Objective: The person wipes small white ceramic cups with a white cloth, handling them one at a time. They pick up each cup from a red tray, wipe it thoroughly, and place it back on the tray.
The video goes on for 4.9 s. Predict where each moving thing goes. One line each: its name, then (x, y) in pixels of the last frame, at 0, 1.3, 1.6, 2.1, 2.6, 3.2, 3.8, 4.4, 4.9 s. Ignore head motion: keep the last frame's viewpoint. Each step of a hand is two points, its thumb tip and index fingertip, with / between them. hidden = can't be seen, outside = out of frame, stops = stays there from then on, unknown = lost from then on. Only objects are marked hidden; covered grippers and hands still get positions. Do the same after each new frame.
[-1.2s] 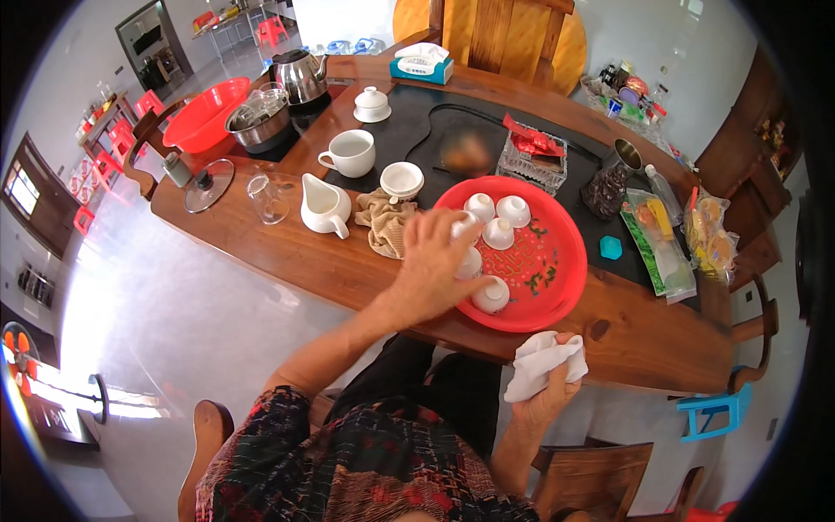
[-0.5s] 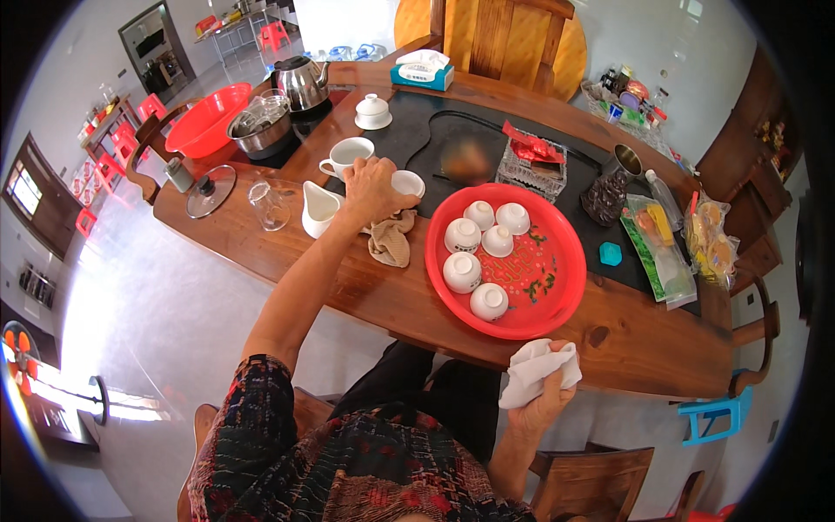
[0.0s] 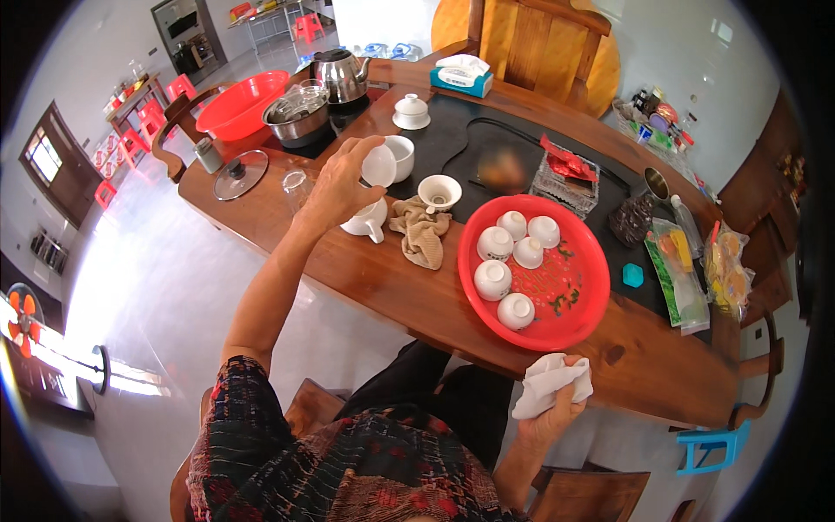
white ceramic bowl-shaped cup: (377, 166) (410, 272) (402, 281) (387, 282) (367, 260) hidden hidden hidden (413, 280)
white cloth: (549, 384) (443, 302) (434, 291) (422, 285) (422, 272) (393, 260) (414, 288) (424, 319) (459, 277)
left hand: (382, 186)/(382, 141) (430, 310)/(420, 241) (423, 317)/(422, 256) (418, 315)/(413, 259) (382, 282)/(386, 243) (369, 257)/(396, 251) (406, 274)/(427, 265) (407, 288)/(432, 302) (392, 280)/(413, 274)
right hand: (569, 374)/(573, 363) (445, 294)/(444, 271) (431, 291)/(429, 261) (416, 288)/(417, 265) (416, 272)/(419, 250) (394, 247)/(393, 229) (416, 289)/(410, 263) (426, 311)/(445, 309) (456, 266)/(456, 251)

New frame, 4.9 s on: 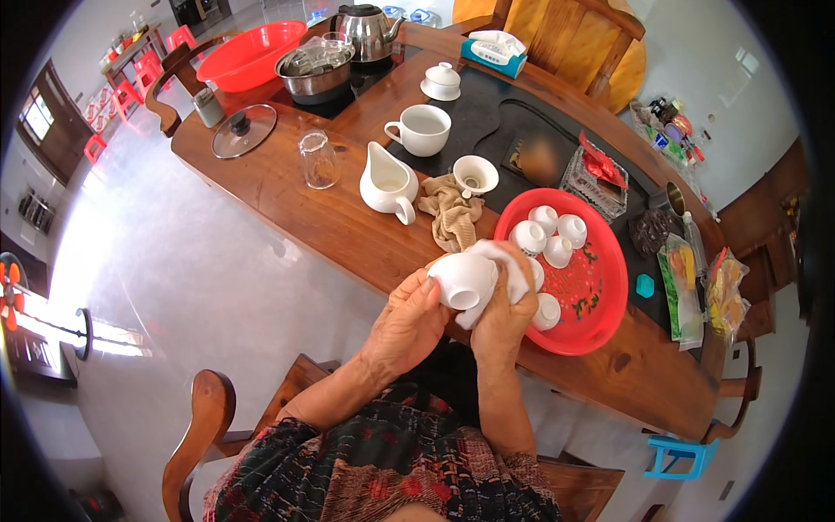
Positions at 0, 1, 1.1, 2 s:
white ceramic bowl-shaped cup: (462, 279) (498, 297) (502, 300) (503, 310)
white cloth: (498, 274) (529, 330) (534, 334) (531, 342)
tan rag: (450, 213) (450, 211) (445, 228) (333, 238)
left hand: (433, 274)/(453, 267) (459, 259)/(462, 225) (452, 278)/(460, 250) (329, 257)/(329, 234)
right hand: (497, 263)/(497, 246) (527, 318)/(523, 287) (533, 320)/(528, 290) (528, 331)/(527, 299)

